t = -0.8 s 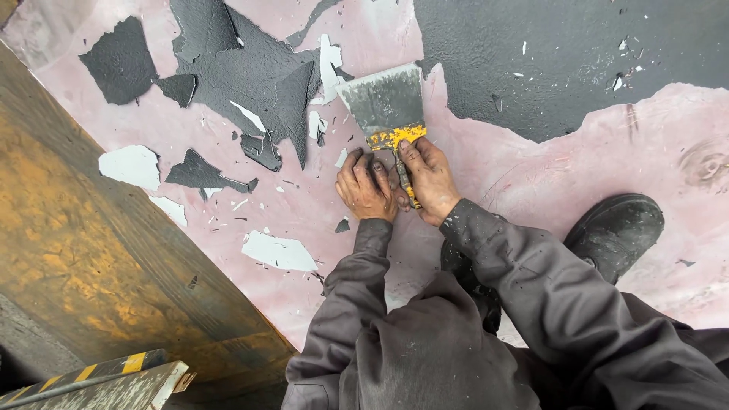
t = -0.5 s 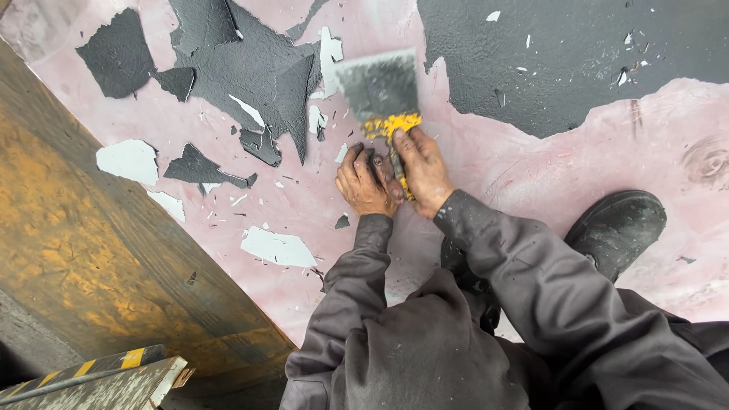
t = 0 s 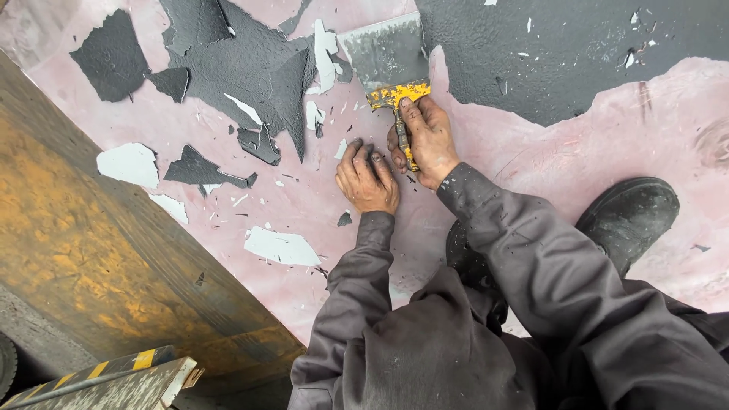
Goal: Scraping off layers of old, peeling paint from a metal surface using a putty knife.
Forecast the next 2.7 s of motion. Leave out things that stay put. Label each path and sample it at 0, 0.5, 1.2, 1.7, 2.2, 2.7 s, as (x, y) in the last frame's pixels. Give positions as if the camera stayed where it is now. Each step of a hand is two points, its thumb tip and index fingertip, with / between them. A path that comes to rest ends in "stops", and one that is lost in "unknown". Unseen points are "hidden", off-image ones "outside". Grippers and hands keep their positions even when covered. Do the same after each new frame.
putty knife with yellow handle: (396, 84) (410, 99) (419, 2) (418, 140) (422, 141) (417, 149)
right hand: (404, 100)/(397, 110) (421, 102)/(418, 112) (426, 54)/(420, 72) (433, 155)/(426, 168) (448, 139)/(440, 152) (434, 149)/(427, 161)

